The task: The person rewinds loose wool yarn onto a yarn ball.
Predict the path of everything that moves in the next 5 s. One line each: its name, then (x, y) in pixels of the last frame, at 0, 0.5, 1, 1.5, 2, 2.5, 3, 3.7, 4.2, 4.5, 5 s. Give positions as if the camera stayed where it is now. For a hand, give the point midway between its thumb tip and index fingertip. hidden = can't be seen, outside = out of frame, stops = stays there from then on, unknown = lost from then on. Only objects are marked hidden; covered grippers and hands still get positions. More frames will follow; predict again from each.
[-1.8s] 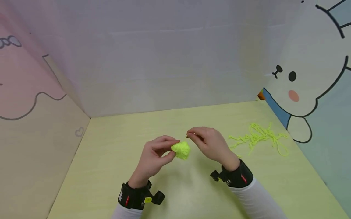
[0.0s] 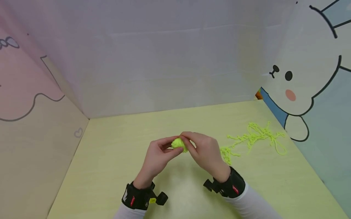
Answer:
neon yellow yarn ball: (179, 145) (179, 144) (170, 136) (171, 136) (180, 145) (181, 148) (164, 131) (173, 141) (179, 154) (176, 150) (171, 139)
left hand: (181, 144) (177, 144) (168, 135) (171, 136) (180, 143) (179, 148) (162, 132) (172, 141) (178, 153) (174, 150) (169, 139)
right hand: (180, 138) (182, 137) (180, 153) (180, 165) (186, 143) (184, 137) (178, 159) (183, 152) (187, 139) (183, 145) (175, 156)

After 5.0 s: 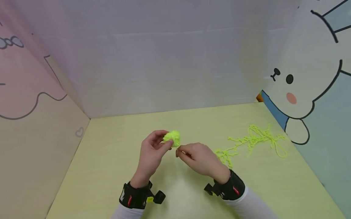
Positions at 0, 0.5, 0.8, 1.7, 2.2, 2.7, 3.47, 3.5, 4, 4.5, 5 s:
neon yellow yarn ball: (173, 138) (173, 136) (179, 143) (180, 144) (172, 138) (176, 140) (182, 149) (182, 148) (176, 138) (175, 137) (185, 145)
left hand: (170, 137) (172, 136) (178, 142) (178, 144) (170, 138) (175, 141) (179, 150) (179, 150) (172, 140) (173, 141) (183, 144)
right hand: (177, 155) (180, 160) (185, 149) (187, 147) (175, 156) (181, 151) (183, 141) (183, 141) (177, 151) (180, 158) (188, 142)

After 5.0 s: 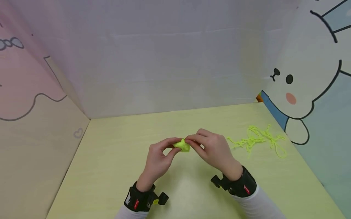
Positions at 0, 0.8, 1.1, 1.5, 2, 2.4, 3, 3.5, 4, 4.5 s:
neon yellow yarn ball: (183, 145) (185, 148) (179, 145) (167, 134) (173, 139) (182, 148) (184, 152) (170, 136) (177, 144) (183, 152)
left hand: (181, 145) (181, 150) (174, 147) (163, 137) (170, 141) (178, 150) (179, 155) (166, 139) (173, 146) (179, 154)
right hand: (186, 143) (183, 140) (181, 143) (177, 159) (184, 155) (186, 141) (182, 147) (178, 160) (186, 147) (186, 144)

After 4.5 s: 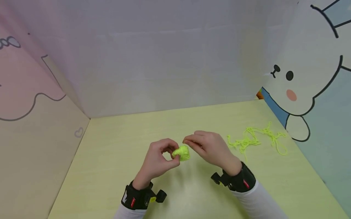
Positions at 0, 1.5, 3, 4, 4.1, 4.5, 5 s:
neon yellow yarn ball: (183, 153) (179, 145) (171, 138) (181, 147) (183, 148) (184, 153) (178, 147)
left hand: (178, 154) (176, 147) (167, 139) (177, 148) (178, 150) (179, 155) (172, 147)
right hand: (185, 144) (185, 151) (176, 166) (190, 143) (191, 140) (187, 143) (179, 151)

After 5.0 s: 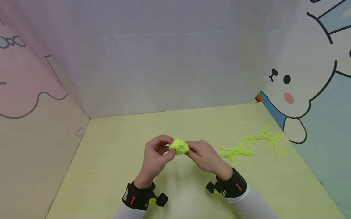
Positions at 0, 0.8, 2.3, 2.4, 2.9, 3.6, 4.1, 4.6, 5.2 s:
neon yellow yarn ball: (179, 147) (176, 139) (180, 144) (178, 141) (179, 141) (188, 153) (186, 155) (178, 141) (173, 138)
left hand: (174, 146) (173, 141) (174, 144) (173, 142) (176, 143) (183, 156) (180, 156) (172, 143) (169, 139)
right hand: (180, 150) (182, 160) (179, 159) (179, 161) (185, 158) (187, 148) (186, 149) (178, 161) (181, 165)

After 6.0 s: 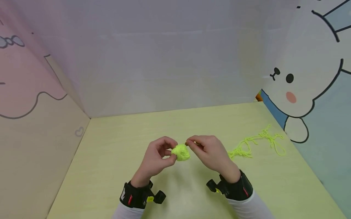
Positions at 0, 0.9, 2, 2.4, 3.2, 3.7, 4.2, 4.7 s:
neon yellow yarn ball: (182, 153) (175, 142) (185, 148) (186, 151) (186, 150) (179, 142) (175, 137) (182, 145)
left hand: (176, 152) (175, 139) (185, 145) (185, 147) (185, 148) (178, 141) (174, 136) (183, 143)
right hand: (186, 145) (181, 153) (187, 146) (189, 143) (189, 142) (180, 149) (183, 160) (190, 148)

